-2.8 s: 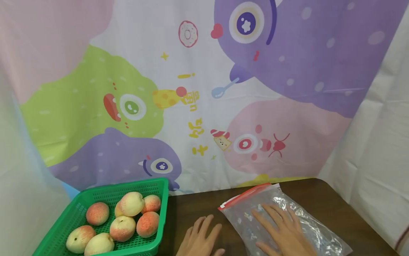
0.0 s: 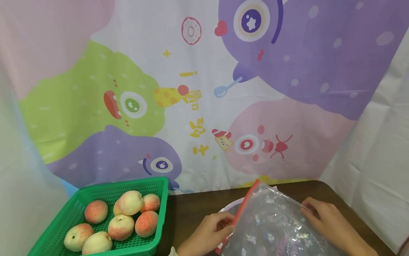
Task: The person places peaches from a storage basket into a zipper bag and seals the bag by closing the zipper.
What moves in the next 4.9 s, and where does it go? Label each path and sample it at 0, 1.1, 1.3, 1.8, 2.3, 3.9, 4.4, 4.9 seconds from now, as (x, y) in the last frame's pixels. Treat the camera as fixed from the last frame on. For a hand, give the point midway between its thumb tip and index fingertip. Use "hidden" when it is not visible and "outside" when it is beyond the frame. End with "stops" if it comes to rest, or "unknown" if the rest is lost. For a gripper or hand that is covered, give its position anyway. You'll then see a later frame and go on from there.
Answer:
clear zipper bag with red zipper: (272, 226) (250, 226) (246, 225) (221, 224) (202, 230) (213, 241) (207, 242) (208, 241)
left hand: (234, 221) (217, 222) (213, 222) (188, 219) (181, 216) (182, 223) (182, 213) (186, 228)
right hand: (294, 206) (277, 203) (276, 202) (267, 206) (241, 214) unknown

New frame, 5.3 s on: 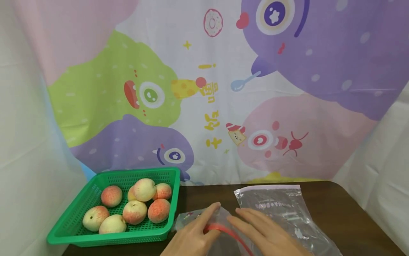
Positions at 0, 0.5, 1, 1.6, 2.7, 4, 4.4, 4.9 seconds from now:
clear zipper bag with red zipper: (214, 231) (211, 239) (228, 236) (253, 228) (259, 226) stops
left hand: (216, 227) (209, 227) (204, 226) (208, 221) (171, 190) (152, 186) (149, 186) (149, 190)
right hand: (227, 234) (235, 208) (222, 218) (246, 207) (251, 205) (248, 209) (246, 208) (245, 208)

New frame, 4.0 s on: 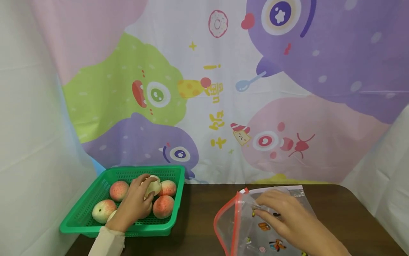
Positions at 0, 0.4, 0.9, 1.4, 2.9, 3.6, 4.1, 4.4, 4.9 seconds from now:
pale yellow peach with pink blush: (152, 186) (152, 186) (153, 190) (151, 196) (159, 200) (164, 204) (169, 207) (176, 203) (186, 211)
left hand: (157, 183) (155, 183) (154, 186) (156, 192) (163, 195) (167, 200) (173, 202) (179, 198) (191, 206)

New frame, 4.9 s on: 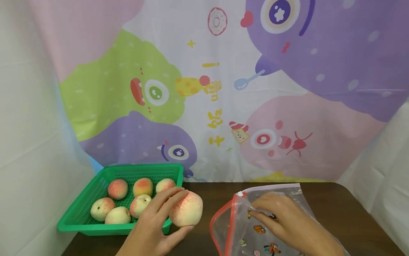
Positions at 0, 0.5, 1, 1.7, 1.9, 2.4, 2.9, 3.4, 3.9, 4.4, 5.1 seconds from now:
clear zipper bag with red zipper: (256, 228) (252, 230) (250, 232) (251, 232) (251, 228) (250, 229) (251, 225) (246, 226) (249, 224) (247, 225) (246, 226)
pale yellow peach with pink blush: (186, 209) (195, 217) (200, 222) (213, 234) (213, 238) (259, 246) stops
left hand: (190, 205) (199, 212) (206, 217) (218, 229) (219, 234) (219, 234) (210, 239) (201, 230) (204, 231) (194, 214) (177, 200)
right hand: (247, 213) (246, 217) (241, 216) (239, 216) (240, 213) (242, 206) (248, 198) (249, 199) (253, 198) (249, 199) (247, 203)

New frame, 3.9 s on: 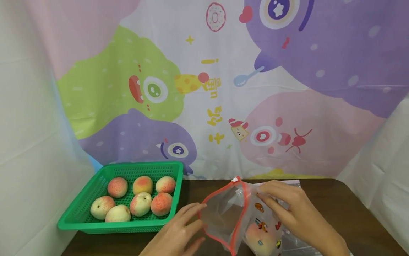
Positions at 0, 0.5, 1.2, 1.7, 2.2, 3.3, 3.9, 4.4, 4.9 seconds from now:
left hand: (204, 228) (194, 212) (177, 197) (164, 191) (166, 193) (166, 199) (167, 199) (167, 194) (168, 194)
right hand: (252, 195) (248, 196) (247, 200) (248, 200) (249, 199) (247, 202) stops

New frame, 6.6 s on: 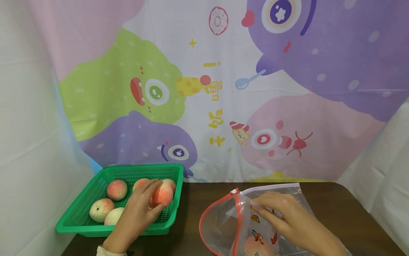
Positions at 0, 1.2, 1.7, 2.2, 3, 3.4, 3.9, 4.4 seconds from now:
red-orange peach: (162, 195) (167, 198) (172, 203) (178, 207) (190, 217) (197, 222) (213, 236) (213, 242)
left hand: (165, 190) (172, 194) (177, 199) (182, 202) (196, 213) (204, 218) (217, 232) (220, 238)

